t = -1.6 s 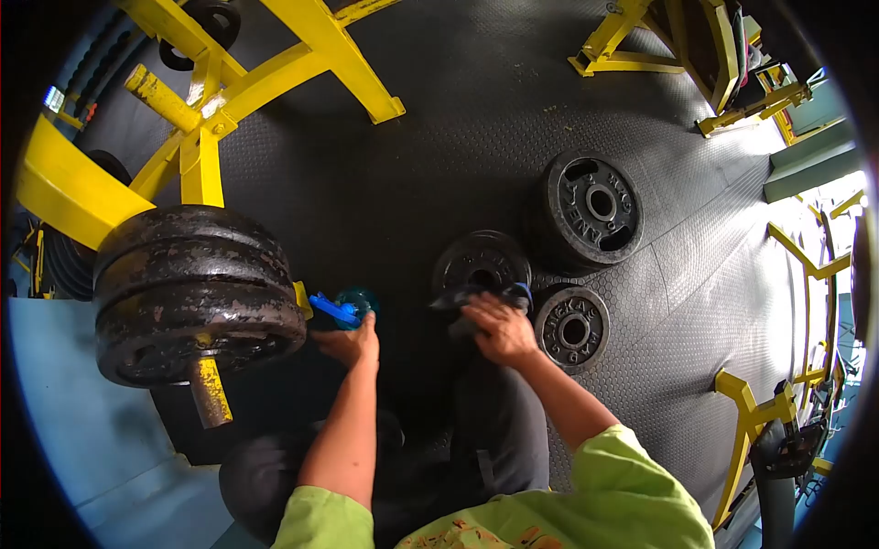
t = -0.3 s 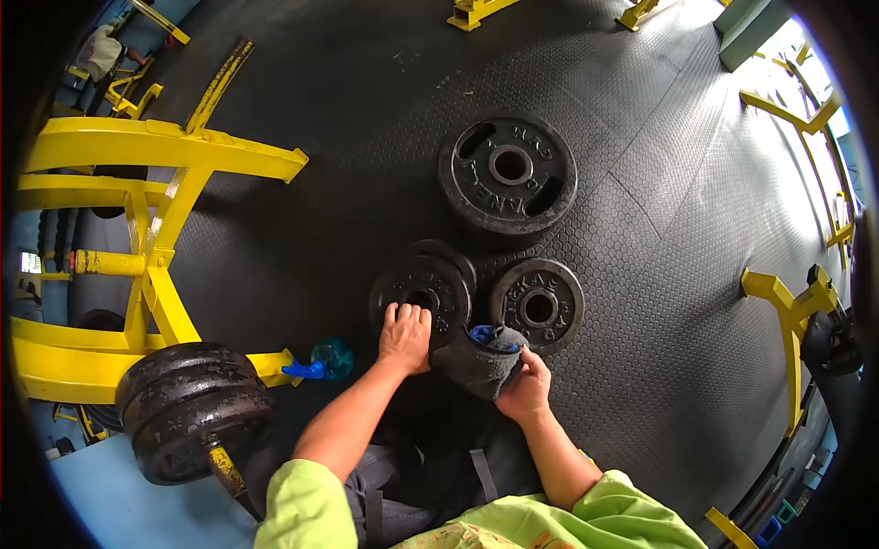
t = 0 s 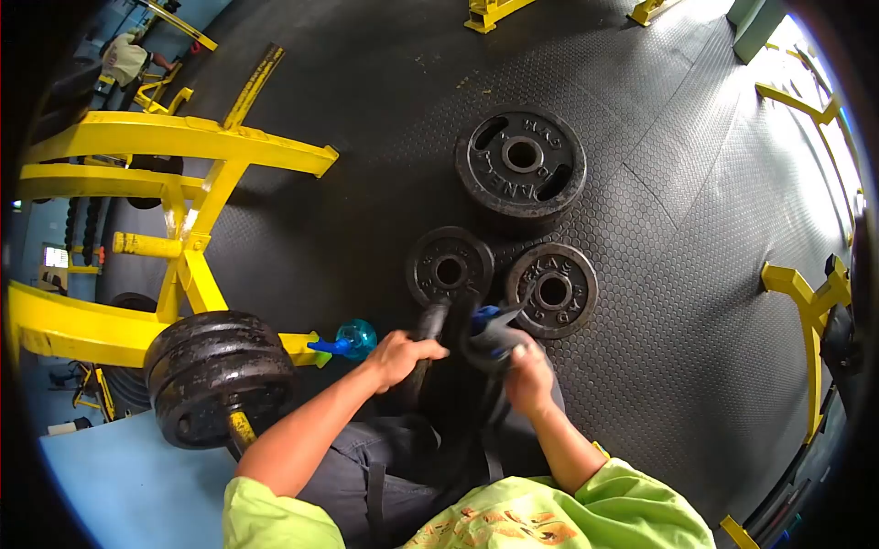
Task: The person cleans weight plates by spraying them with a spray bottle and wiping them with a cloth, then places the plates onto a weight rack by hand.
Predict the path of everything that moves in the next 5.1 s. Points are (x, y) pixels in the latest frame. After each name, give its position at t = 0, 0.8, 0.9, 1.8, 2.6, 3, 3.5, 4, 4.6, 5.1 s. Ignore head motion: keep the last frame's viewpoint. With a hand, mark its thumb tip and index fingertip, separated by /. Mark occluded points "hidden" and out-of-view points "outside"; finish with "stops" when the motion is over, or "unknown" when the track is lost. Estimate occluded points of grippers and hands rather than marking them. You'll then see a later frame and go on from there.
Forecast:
gray and blue cloth: (492, 338) (406, 329) (416, 379) (357, 392) (415, 438) (399, 495) (406, 363) (460, 275) stops
small black weight plate: (431, 343) (340, 433) (344, 433) (341, 437) (334, 430) (329, 419) (345, 444) (350, 443) (375, 306) (332, 67)
left hand: (441, 350)/(437, 361) (300, 430)/(335, 421) (307, 418)/(339, 412) (299, 423)/(320, 394) (302, 433)/(325, 432) (281, 418)/(315, 427) (295, 445)/(342, 433) (349, 475)/(359, 468) (260, 251)/(256, 217) (134, 111)/(105, 152)
right hand: (517, 350)/(496, 331) (385, 385)/(371, 374) (389, 438)/(375, 418) (300, 471)/(286, 428) (372, 404)/(346, 413) (330, 483)/(297, 506) (352, 391)/(353, 359) (409, 371)/(412, 349) (419, 342)/(383, 301) (321, 66)/(330, 47)

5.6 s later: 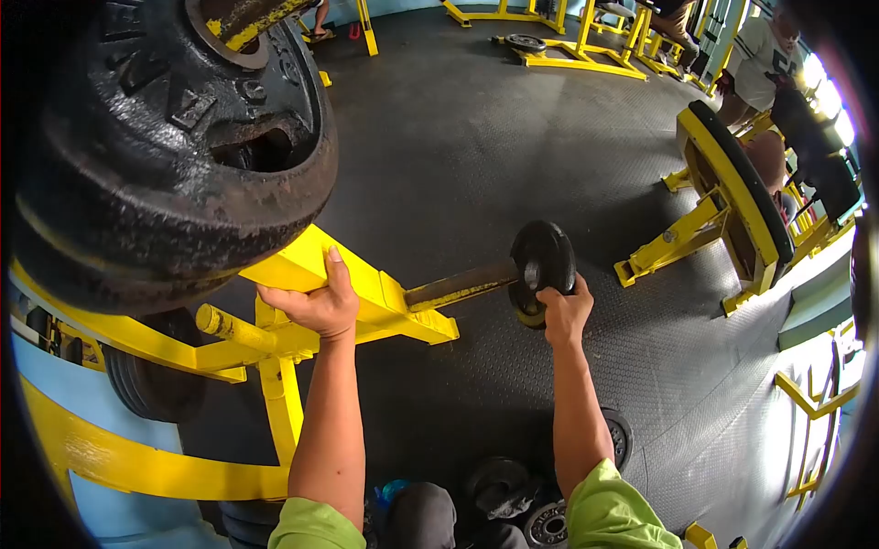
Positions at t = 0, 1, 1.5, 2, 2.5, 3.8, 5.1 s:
blue spray bottle: (391, 493) (391, 493) (391, 493) (391, 493) (391, 493) (391, 493) (467, 539)
gray and blue cloth: (505, 494) (505, 494) (505, 494) (505, 494) (505, 494) (556, 507) (559, 507)
small black weight plate: (541, 274) (416, 291) (410, 301) (419, 305) stops
left hand: (333, 250)/(261, 257) (337, 248)/(276, 250) (335, 250)/(259, 264) (507, 470)/(495, 441) (439, 533)/(427, 515) (468, 500)/(485, 489) (484, 529)/(481, 521)
right hand: (544, 291)/(556, 271) (424, 321)/(434, 288) (423, 367)/(446, 320) (496, 527)/(504, 516) (517, 526)/(533, 508) (542, 522)/(558, 515) (543, 524)/(558, 517)

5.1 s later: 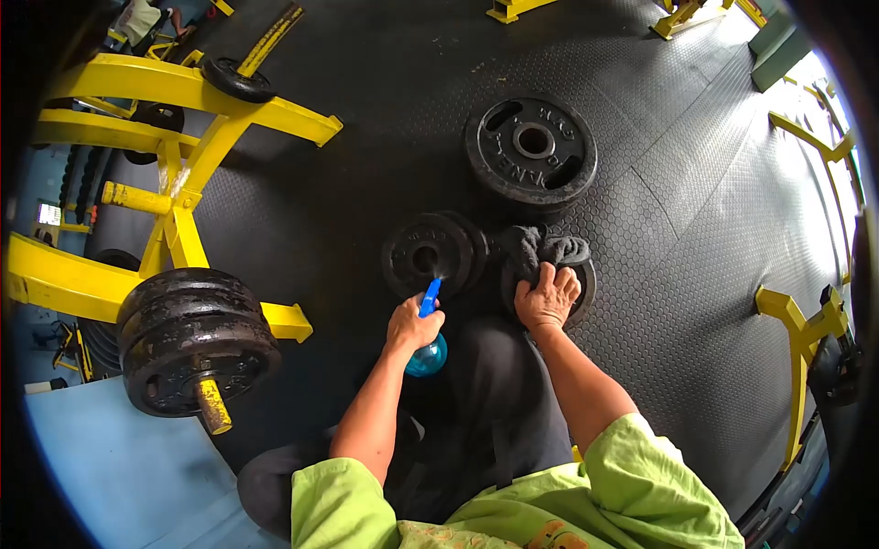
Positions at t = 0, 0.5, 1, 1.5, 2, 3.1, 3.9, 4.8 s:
blue spray bottle: (426, 340) (374, 319) (368, 328) stops
gray and blue cloth: (541, 254) (540, 254) (444, 257) (437, 227) (396, 263) (468, 243) (503, 336) (425, 331)
small black weight plate: (426, 257) (426, 257) (426, 257) (426, 257) (426, 257) (426, 257) (430, 258) (343, 396)
left hand: (436, 311)/(432, 305) (376, 302)/(348, 290) (346, 313)/(313, 300) (349, 377)/(321, 310) (316, 392)/(295, 326) (305, 373)/(282, 312) (442, 310)/(428, 267) (295, 390)/(350, 366)
right hand: (527, 284)/(544, 266) (528, 285)/(543, 270) (451, 274)/(453, 257) (431, 247)/(434, 234) (374, 285)/(365, 268) (461, 265)/(453, 256) (520, 352)/(522, 330) (426, 387)/(410, 362)

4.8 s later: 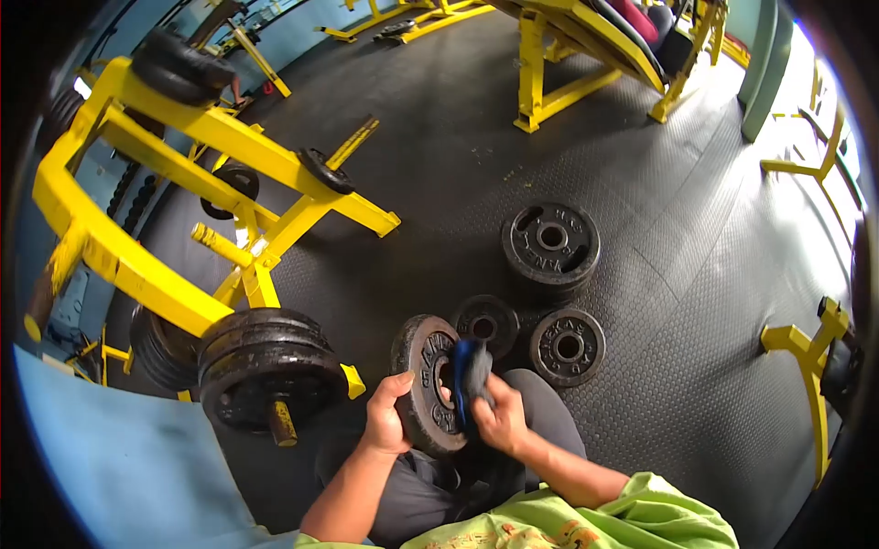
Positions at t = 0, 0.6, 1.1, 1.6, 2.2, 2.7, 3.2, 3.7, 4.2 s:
gray and blue cloth: (471, 379) (433, 393) (465, 459) (434, 367) (469, 429) (484, 412) (447, 333) (485, 314) (486, 330)
small black weight plate: (431, 383) (403, 419) (399, 418) (404, 443) (408, 430) (408, 419) (401, 439) (419, 409) (435, 417)
left hand: (404, 373)/(437, 365) (387, 400)/(413, 398) (373, 394)/(399, 402) (347, 398)/(415, 413) (377, 393)/(409, 402) (365, 381)/(420, 405) (352, 390)/(407, 392) (410, 412)/(427, 417) (385, 419)/(425, 411)
right hand: (479, 396)/(468, 378) (427, 437)/(433, 434) (455, 500)/(456, 479) (422, 410)/(413, 381) (449, 420)/(422, 426) (427, 495)/(418, 444) (410, 389)/(403, 358) (473, 330)/(492, 317) (472, 411)/(444, 401)

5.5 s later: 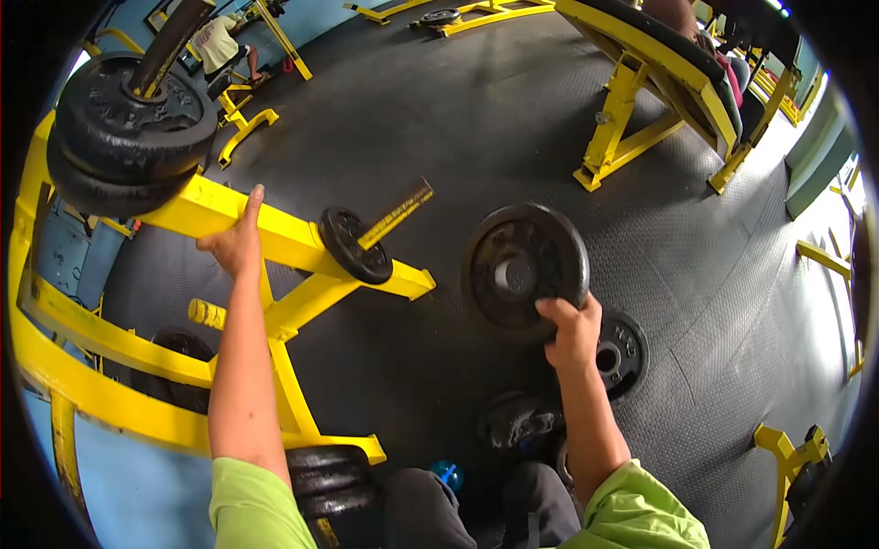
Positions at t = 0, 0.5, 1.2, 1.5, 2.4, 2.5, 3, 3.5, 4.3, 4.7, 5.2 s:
blue spray bottle: (446, 475) (446, 475) (446, 475) (446, 475) (446, 475) (446, 475) (446, 475) (446, 475) (446, 475) (449, 474) (469, 477)
gray and blue cloth: (522, 424) (522, 424) (522, 424) (522, 424) (522, 424) (522, 424) (522, 424) (522, 424) (524, 428) (583, 433) (592, 446)
small black weight plate: (525, 273) (472, 183) (425, 186) (396, 199) (356, 230) (355, 229) (371, 243) stops
left hand: (261, 191)/(213, 226) (245, 197)/(206, 219) (245, 200)/(205, 219) (245, 200)/(204, 219) (246, 199)/(206, 222) (246, 198)/(206, 221) (248, 197)/(210, 230) (447, 403)/(407, 373) (452, 516)/(437, 489) (449, 492)/(438, 472) (481, 478)/(471, 471)
right hand: (545, 304)/(543, 283) (468, 185)/(475, 178) (423, 191)/(430, 174) (393, 214)/(398, 189) (334, 247)/(358, 218) (335, 244)/(359, 218) (431, 353)/(445, 329) (531, 454)/(543, 436) (536, 449)/(544, 441) (583, 460)/(596, 452) (500, 455)/(503, 430)

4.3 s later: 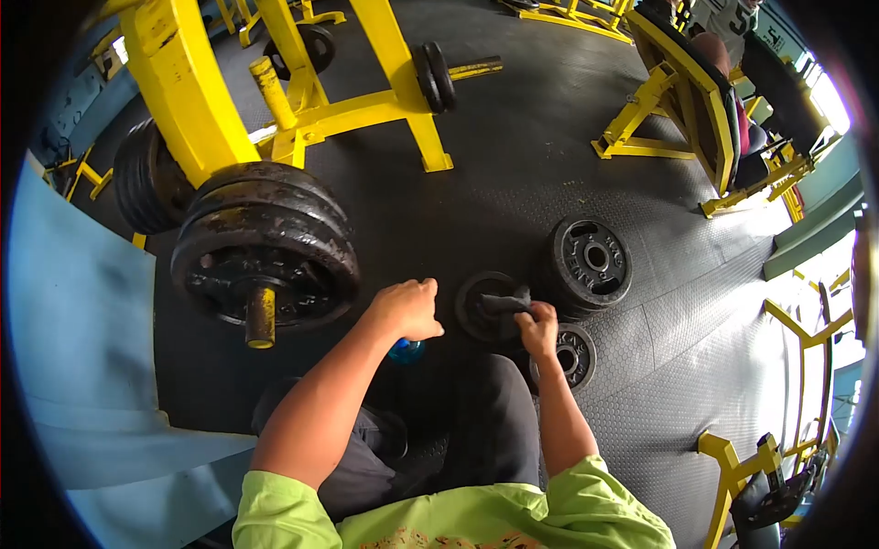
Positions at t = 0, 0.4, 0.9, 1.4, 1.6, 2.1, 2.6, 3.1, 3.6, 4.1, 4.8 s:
blue spray bottle: (404, 350) (411, 340) (432, 347) (425, 339) (416, 346) (414, 350) (401, 354) (413, 386) (444, 377) (389, 323) (366, 314)
gray and blue cloth: (505, 306) (563, 326) (564, 354) (564, 354) (564, 354) (557, 347) (434, 327) (503, 304) (494, 318) (469, 321) (453, 319)
small black weight plate: (489, 306) (489, 306) (491, 305) (481, 311) (454, 323) stops
left hand: (436, 331)/(426, 297) (413, 348)/(407, 322) (452, 341)/(444, 329) (442, 334)/(425, 331) (431, 341)/(416, 328) (424, 353)/(418, 321) (426, 349)/(427, 316) (429, 375)/(425, 361) (458, 372)/(454, 360) (398, 334)/(375, 305) (405, 355)/(376, 318)
right hand: (521, 315)/(529, 312) (568, 339)/(581, 334) (471, 335)/(483, 305) (469, 337)/(468, 313) (449, 344)/(441, 325) (559, 350)/(577, 339) (427, 343)/(421, 321) (508, 307)/(516, 298) (501, 323)/(508, 310) (469, 320)/(475, 311) (459, 320)/(463, 306)

